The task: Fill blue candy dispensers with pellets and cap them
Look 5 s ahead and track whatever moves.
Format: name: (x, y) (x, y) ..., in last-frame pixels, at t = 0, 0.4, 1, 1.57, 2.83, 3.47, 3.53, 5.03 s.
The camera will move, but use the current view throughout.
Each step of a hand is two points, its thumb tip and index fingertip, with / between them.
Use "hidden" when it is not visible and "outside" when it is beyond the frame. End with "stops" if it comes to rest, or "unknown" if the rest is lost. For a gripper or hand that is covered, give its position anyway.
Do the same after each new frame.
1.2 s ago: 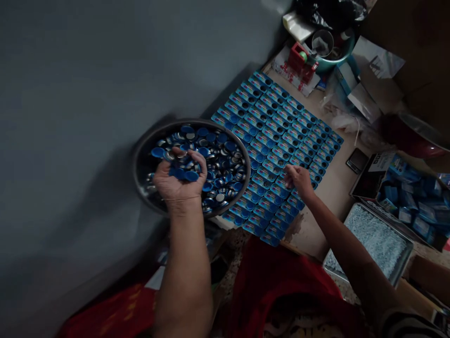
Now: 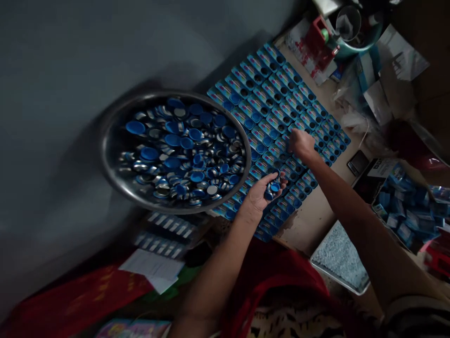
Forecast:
handful of blue and silver caps: (273, 189) (277, 188) (269, 190) (269, 191) (269, 201) (256, 197) (256, 197) (263, 202)
left hand: (276, 175)/(282, 175) (283, 176)/(287, 174) (272, 179)/(279, 171) (270, 181)/(275, 173) (272, 188)/(272, 186) (256, 186)/(263, 179) (254, 184)/(262, 178) (261, 189)/(270, 182)
right hand: (292, 147)/(288, 141) (283, 170)/(279, 167) (285, 153)/(281, 152) (279, 178)/(275, 177) (273, 196)/(272, 191) (273, 165)/(270, 161) (272, 163)/(270, 157) (269, 194)/(269, 192)

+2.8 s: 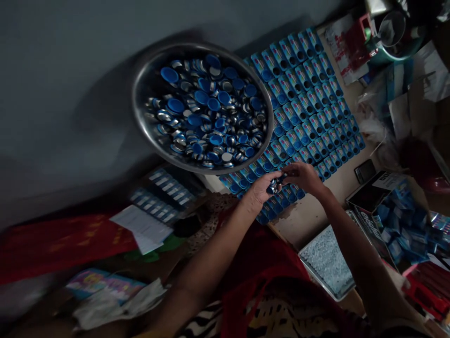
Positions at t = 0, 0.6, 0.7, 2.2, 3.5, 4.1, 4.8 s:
handful of blue and silver caps: (276, 185) (264, 178) (264, 178) (269, 184) (293, 185) (287, 179) (287, 194)
left hand: (282, 173)/(282, 171) (267, 167)/(275, 163) (265, 165)/(274, 161) (271, 172)/(281, 167) (296, 168)/(307, 171) (289, 162)/(300, 162) (289, 180)/(297, 181)
right hand: (282, 180)/(282, 175) (287, 151)/(285, 147) (287, 150)/(285, 144) (279, 177)/(279, 176) (307, 174)/(301, 171) (313, 160)/(312, 159) (295, 191)/(287, 187)

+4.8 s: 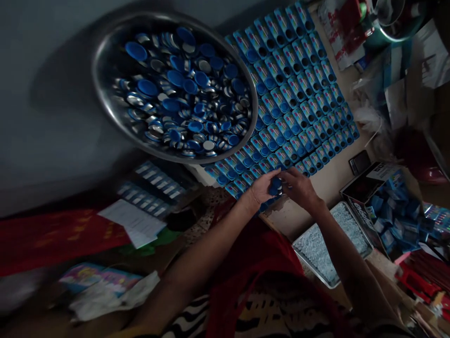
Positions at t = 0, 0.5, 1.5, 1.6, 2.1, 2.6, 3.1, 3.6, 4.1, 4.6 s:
handful of blue and silver caps: (276, 186) (279, 184) (274, 188) (269, 186) (270, 182) (291, 193) (296, 179) (290, 181) stops
left hand: (279, 171)/(287, 172) (283, 168)/(293, 171) (274, 170)/(285, 171) (271, 169)/(283, 170) (269, 162)/(284, 166) (298, 176)/(304, 179) (297, 160)/(309, 163) (294, 166)/(303, 166) (290, 168)/(299, 169) (286, 162)/(300, 168)
right hand: (284, 182)/(277, 179) (297, 163)/(295, 164) (288, 171)/(286, 172) (294, 167)/(293, 165) (290, 160)/(291, 152) (301, 187)/(299, 187) (321, 165)/(322, 161) (300, 190)/(293, 186) (314, 172)/(313, 170) (313, 171)/(314, 166)

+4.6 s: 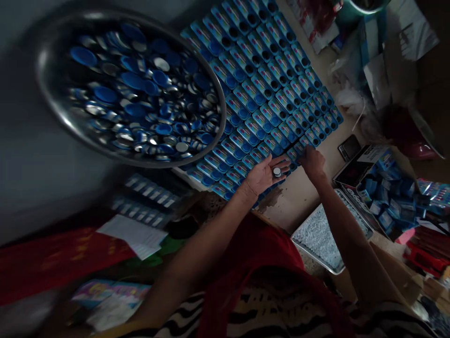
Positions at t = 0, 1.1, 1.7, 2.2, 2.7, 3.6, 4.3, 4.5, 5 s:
handful of blue and silver caps: (277, 172) (272, 173) (272, 185) (272, 195) hidden hidden hidden hidden hidden
left hand: (270, 154)/(285, 158) (267, 155)/(279, 157) (277, 181)/(282, 184) (274, 186)/(279, 185) (283, 177)/(282, 174) (267, 155)/(276, 161) (299, 156)/(301, 162) (300, 143)/(297, 146) (111, 80)/(80, 57)
right hand: (301, 160)/(302, 156) (294, 164)/(298, 159) (274, 198)/(276, 194) (291, 183)/(291, 179) (287, 178)/(288, 176) (287, 171)/(289, 168) (293, 171)/(286, 167) (321, 147)/(317, 143) (323, 137)/(328, 135)

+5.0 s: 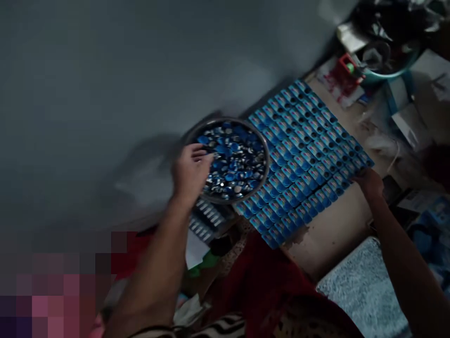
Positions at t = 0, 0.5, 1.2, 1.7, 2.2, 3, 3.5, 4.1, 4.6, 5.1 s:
handful of blue and silver caps: hidden hidden (275, 189) (310, 209) (309, 191) (317, 214) (312, 197) (312, 201) (313, 200) (313, 196)
left hand: (210, 156)/(201, 146) (243, 154)/(241, 144) (283, 168)/(286, 180) (322, 196)/(317, 204) (322, 184)/(320, 183) (330, 199)/(324, 206) (320, 187)/(325, 188) (319, 192)/(318, 196) (328, 191)/(326, 193) (326, 188)/(324, 189)
right hand: (351, 177)/(356, 176) (350, 178)/(354, 178) (303, 193)/(302, 181) (325, 205)/(323, 198) (344, 186)/(342, 183) (329, 203)/(326, 198) (337, 191)/(341, 187) (315, 202)/(316, 197) (318, 196)/(323, 196) (320, 193)/(323, 192)

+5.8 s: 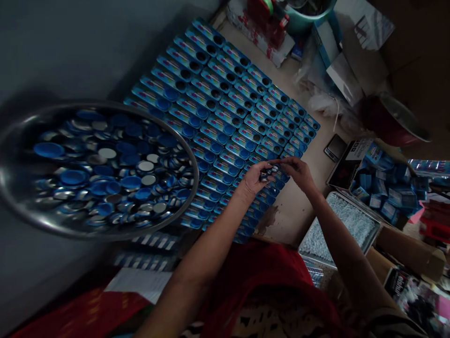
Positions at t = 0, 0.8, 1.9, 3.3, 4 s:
handful of blue and silver caps: (268, 174) (249, 173) (258, 169) (259, 167) (262, 170)
left hand: (274, 166)/(280, 162) (252, 161)/(256, 159) (261, 164)/(265, 156) (262, 163)/(265, 158) (263, 164)/(271, 158)
right hand: (282, 164)/(281, 164) (281, 183)/(277, 182) (273, 159)/(262, 155) (276, 154)/(270, 152) (279, 155)/(279, 153)

